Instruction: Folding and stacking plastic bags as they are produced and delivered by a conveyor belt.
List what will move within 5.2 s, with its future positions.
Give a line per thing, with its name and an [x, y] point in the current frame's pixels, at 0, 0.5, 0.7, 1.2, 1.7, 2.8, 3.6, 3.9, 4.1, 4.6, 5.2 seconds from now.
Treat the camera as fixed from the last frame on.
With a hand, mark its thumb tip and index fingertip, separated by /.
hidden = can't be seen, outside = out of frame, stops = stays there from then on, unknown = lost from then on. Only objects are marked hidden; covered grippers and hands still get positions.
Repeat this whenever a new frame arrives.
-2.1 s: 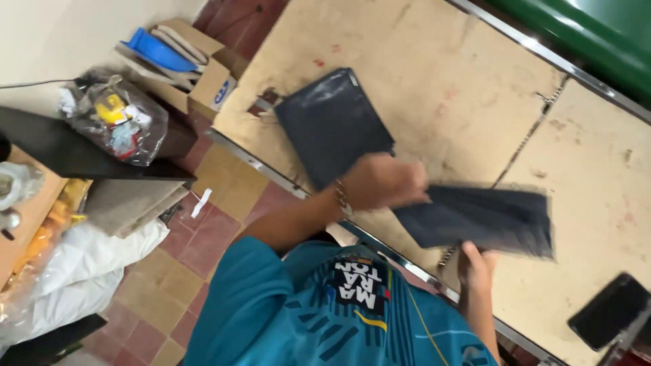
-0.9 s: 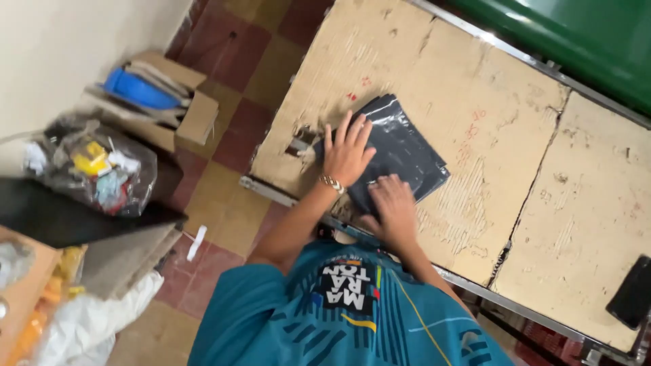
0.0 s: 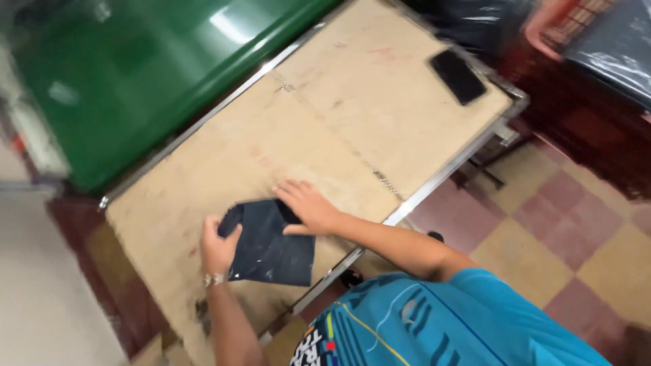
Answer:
folded black plastic bags: [269, 244] [546, 106] outside outside hidden hidden hidden hidden hidden hidden hidden
black plastic bag bundle: [269, 242] [533, 107] outside outside outside outside hidden hidden hidden hidden hidden
left hand: [241, 226]/[226, 222] [531, 78]/[495, 39] outside/[627, 66] outside outside [411, 182]/[386, 167] [252, 257]/[249, 255] [252, 259]/[254, 259] [251, 258]/[254, 260] [250, 257]/[253, 260] [248, 251]/[251, 253]
right hand: [282, 234]/[274, 189] [583, 108]/[580, 114] outside outside outside [532, 129]/[531, 104] [388, 167]/[390, 148] [387, 167]/[391, 148] [386, 167]/[389, 147] stops

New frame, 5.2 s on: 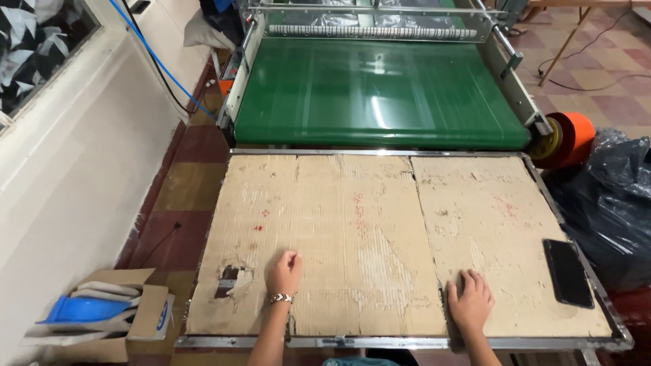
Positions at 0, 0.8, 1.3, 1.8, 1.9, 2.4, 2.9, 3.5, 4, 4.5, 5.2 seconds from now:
black plastic bag bundle: [320, 15] [320, 15] [333, 77] [315, 161] [304, 197] [306, 187] [308, 189] [307, 200] [305, 197] [311, 229] [310, 247]
black plastic bag bundle: [412, 17] [412, 17] [440, 92] [458, 188] stops
left hand: [298, 256]/[297, 259] [319, 144]/[324, 151] [300, 153]/[308, 159] [307, 282]/[287, 274] [308, 322]/[290, 302] [282, 182]/[271, 166] [250, 259]/[246, 264] [322, 235]/[307, 215] [321, 213]/[315, 209] [242, 212]/[256, 220] [322, 249]/[303, 226]
right hand: [450, 281]/[462, 271] [448, 161]/[441, 162] [447, 176]/[448, 180] [389, 274]/[408, 243] [387, 262]/[394, 244] [380, 204]/[381, 201] [373, 247]/[384, 232] [364, 201]/[382, 185] [338, 160]/[346, 157] [371, 243]/[371, 242] [318, 249]/[324, 221]

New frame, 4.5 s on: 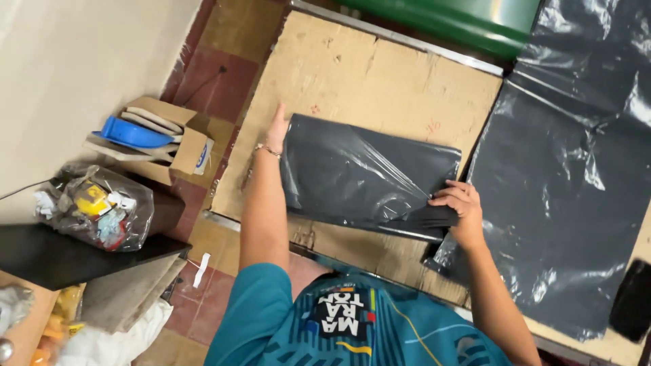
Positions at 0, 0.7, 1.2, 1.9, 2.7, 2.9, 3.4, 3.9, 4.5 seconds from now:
black plastic bag bundle: [368, 178] [359, 189] [362, 194] [379, 210] [345, 202] stops
black plastic bag bundle: [570, 163] [570, 163] [570, 163] [570, 163] [544, 190] [538, 180] [552, 179] [520, 273] [465, 207]
left hand: [290, 104]/[304, 116] [370, 184]/[357, 148] [306, 228]/[299, 225] [336, 184]/[324, 184] [452, 294]/[480, 255] [455, 293]/[479, 256] [476, 241]/[493, 239] outside [455, 158]/[440, 147]
right hand: [432, 204]/[432, 202] [365, 181]/[385, 151] [320, 249]/[332, 202] [395, 237]/[387, 236] [575, 305]/[607, 334] [574, 300]/[581, 312] outside outside [602, 179]/[610, 179]

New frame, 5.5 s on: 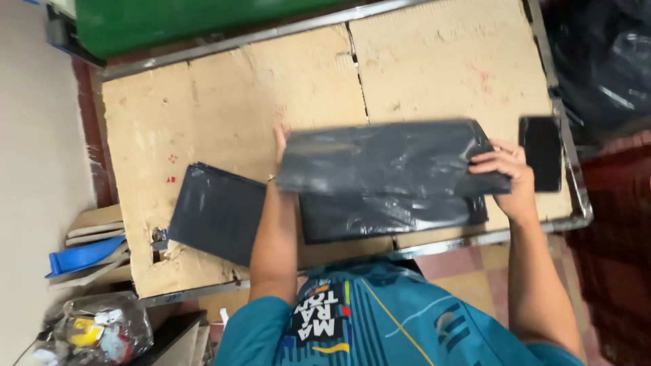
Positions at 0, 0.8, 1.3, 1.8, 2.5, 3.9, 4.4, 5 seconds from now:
black plastic bag bundle: [392, 178] [392, 192] [393, 193] [412, 212] [444, 191] [199, 222] [222, 223] [628, 310]
left hand: [314, 145]/[305, 120] [386, 180]/[382, 150] [348, 255]/[343, 229] [407, 185]/[400, 205] [410, 164]/[393, 145] [207, 207]/[170, 192] [208, 173]/[191, 165] [607, 255]/[611, 190]
right hand: [482, 167]/[472, 170] [388, 175]/[388, 150] [407, 207]/[417, 173] [412, 267]/[409, 257] [463, 228]/[461, 228] [221, 287]/[204, 257] [234, 276]/[231, 231] [627, 305]/[631, 297]

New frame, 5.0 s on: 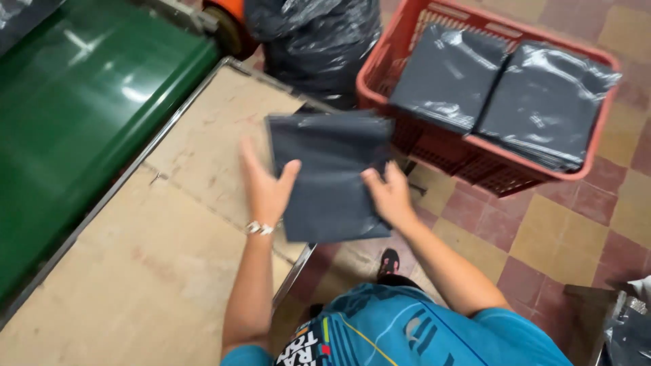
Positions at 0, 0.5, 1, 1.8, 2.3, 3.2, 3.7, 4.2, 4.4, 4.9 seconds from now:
black plastic bag bundle: [332, 175] [466, 66] [469, 63] [466, 59] [452, 70] [405, 114] hidden hidden hidden hidden
left hand: [299, 160]/[255, 135] [415, 76]/[404, 68] [452, 111]/[457, 74] [452, 100]/[459, 73] [442, 106]/[450, 81] [223, 324]/[220, 315] [156, 343]/[160, 345] [151, 347]/[159, 348] [152, 347]/[158, 348] [120, 314]/[126, 308]
right hand: [364, 170]/[365, 164] [486, 68]/[496, 61] [455, 23]/[465, 27] [445, 24]/[445, 18] [439, 29]/[442, 21] [267, 225]/[261, 203] [248, 238]/[245, 220] [247, 237]/[245, 218] [249, 236]/[245, 217] [222, 200]/[223, 190]

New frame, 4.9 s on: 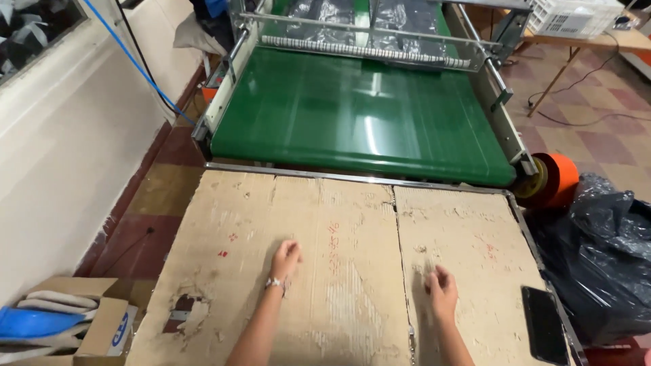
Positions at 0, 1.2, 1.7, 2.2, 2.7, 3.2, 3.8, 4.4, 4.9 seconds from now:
black plastic bag bundle: [320, 22] [311, 113] [278, 230] [264, 297] [260, 310] [261, 309] [258, 310] stops
black plastic bag bundle: [407, 30] [431, 132] [438, 278] stops
left hand: [298, 247]/[299, 246] [279, 180]/[281, 193] [238, 297]/[238, 292] [200, 324]/[195, 324] [210, 330]/[201, 335] [210, 340]/[205, 354] [213, 342]/[204, 351] [213, 345]/[205, 352] [213, 346]/[196, 346]
right hand: [432, 274]/[436, 266] [439, 202]/[435, 205] [377, 289]/[361, 293] [346, 330]/[356, 319] [339, 330]/[349, 325] [339, 332]/[352, 327] [340, 305]/[356, 303] [341, 282]/[350, 283] [357, 279]/[368, 279]

